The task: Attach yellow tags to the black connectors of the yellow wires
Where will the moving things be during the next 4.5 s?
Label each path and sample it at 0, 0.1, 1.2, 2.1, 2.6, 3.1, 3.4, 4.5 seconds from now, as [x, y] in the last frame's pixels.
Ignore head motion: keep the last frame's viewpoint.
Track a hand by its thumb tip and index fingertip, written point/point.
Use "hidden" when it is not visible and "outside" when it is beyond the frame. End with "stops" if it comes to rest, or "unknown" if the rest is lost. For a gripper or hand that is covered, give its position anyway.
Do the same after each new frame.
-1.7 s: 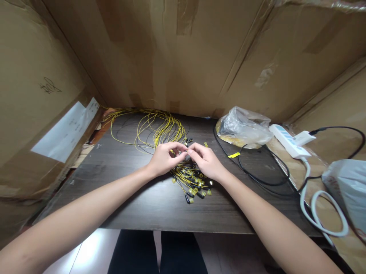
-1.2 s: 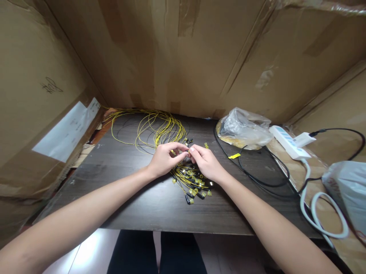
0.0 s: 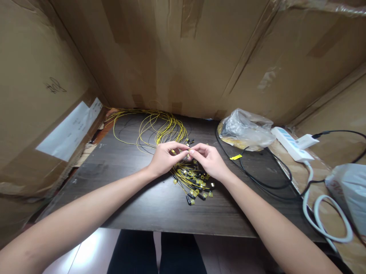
right hand: [188, 151]/[189, 154] [189, 149]/[189, 157] [191, 149]/[194, 161] [189, 151]/[192, 158] [188, 151]/[191, 157] [189, 149]/[192, 158] [189, 150]/[189, 154] [188, 152]/[190, 155]

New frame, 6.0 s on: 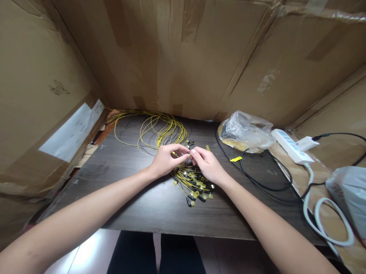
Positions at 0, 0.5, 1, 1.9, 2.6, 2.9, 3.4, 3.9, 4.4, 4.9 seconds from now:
right hand: [190, 150]/[194, 162] [190, 150]/[194, 161] [190, 152]/[192, 164] [189, 154]/[190, 158] [190, 155]/[190, 158] [193, 151]/[194, 162] [191, 151]/[192, 159] [189, 154]/[190, 155] stops

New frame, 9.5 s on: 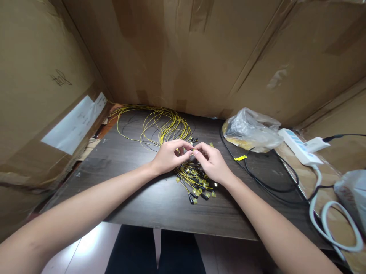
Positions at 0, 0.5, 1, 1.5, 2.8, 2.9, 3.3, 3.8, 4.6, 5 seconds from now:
right hand: [194, 151]/[194, 156] [194, 150]/[194, 157] [194, 150]/[196, 160] [195, 148]/[196, 162] [195, 147]/[198, 161] [195, 148]/[196, 158] [195, 147]/[199, 161] [195, 152]/[194, 154] stops

